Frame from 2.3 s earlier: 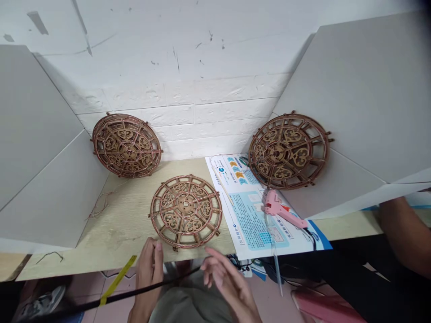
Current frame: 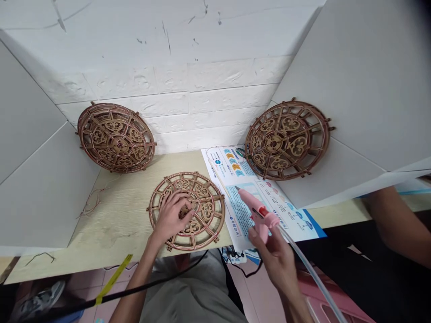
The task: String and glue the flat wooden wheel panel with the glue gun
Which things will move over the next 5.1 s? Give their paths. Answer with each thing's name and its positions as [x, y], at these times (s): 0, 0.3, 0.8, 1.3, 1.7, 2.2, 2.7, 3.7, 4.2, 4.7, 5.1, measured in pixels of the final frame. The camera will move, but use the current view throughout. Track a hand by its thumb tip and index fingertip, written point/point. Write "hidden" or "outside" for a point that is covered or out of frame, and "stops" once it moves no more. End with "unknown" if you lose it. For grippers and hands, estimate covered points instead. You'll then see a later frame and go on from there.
pink hot glue gun: [261, 214] [233, 214] [225, 228] [212, 235] [210, 234] [214, 230] [214, 233] [207, 239] [209, 237] [223, 238] [264, 234]
right hand: [250, 230]/[251, 216] [228, 235]/[227, 220] [224, 246]/[223, 233] [216, 251]/[214, 235] [215, 249]/[212, 238] [218, 243]/[215, 236] [216, 250]/[215, 239] [216, 253]/[209, 236] [215, 250]/[209, 236] [226, 259]/[225, 245] [254, 260]/[254, 236]

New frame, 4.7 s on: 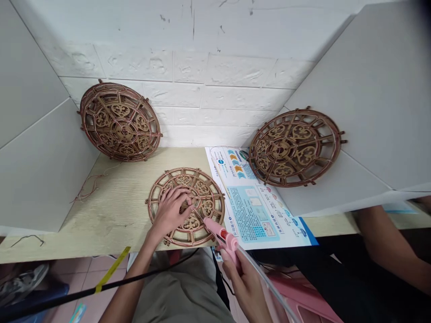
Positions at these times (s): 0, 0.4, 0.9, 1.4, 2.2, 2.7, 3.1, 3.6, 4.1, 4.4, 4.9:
pink hot glue gun: [223, 236] [263, 236] [264, 201] [262, 196] [266, 199] [266, 199] [266, 199] [266, 199] [261, 198] [271, 201] [259, 210]
right hand: [224, 257]/[222, 243] [251, 259]/[252, 237] [271, 215]/[266, 200] [273, 210]/[270, 196] [201, 221]/[194, 210] [201, 220]/[194, 212] [203, 217]/[195, 211] [242, 223]/[235, 208] [274, 215]/[269, 197] [272, 218]/[276, 199] [247, 226]/[242, 216]

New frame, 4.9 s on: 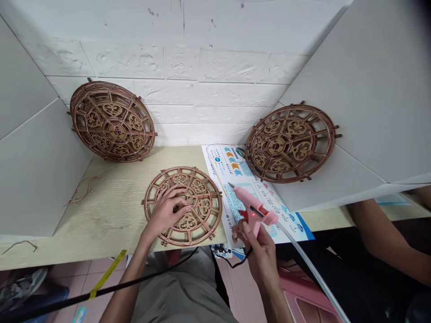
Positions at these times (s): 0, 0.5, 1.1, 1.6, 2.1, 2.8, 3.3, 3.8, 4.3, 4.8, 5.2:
pink hot glue gun: [255, 208] [224, 225] [216, 222] [216, 219] [216, 220] [216, 222] [233, 230] [269, 213] [268, 202] stops
right hand: [244, 225]/[239, 214] [221, 236]/[216, 237] [215, 231]/[212, 233] [215, 229]/[214, 236] [215, 230]/[222, 241] [215, 233]/[215, 237] [230, 251]/[224, 240] [267, 226]/[262, 212] [276, 214]/[273, 202] [203, 214]/[195, 205] [197, 218]/[191, 210]

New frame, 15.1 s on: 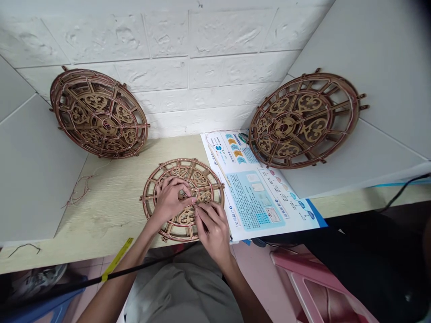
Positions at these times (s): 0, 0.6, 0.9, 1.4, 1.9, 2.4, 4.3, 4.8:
left hand: [193, 198]/[189, 198] [193, 200]/[189, 199] [192, 201]/[189, 199] [191, 196]/[189, 196] [199, 206]/[203, 204] [189, 253]/[191, 260] [155, 216]/[150, 194] [151, 214]/[149, 195]
right hand: [199, 213]/[191, 209] [198, 214]/[191, 210] [199, 214]/[192, 210] [202, 215]/[193, 209] [226, 222]/[216, 217] [213, 270]/[197, 255] [343, 194]/[351, 203] unknown

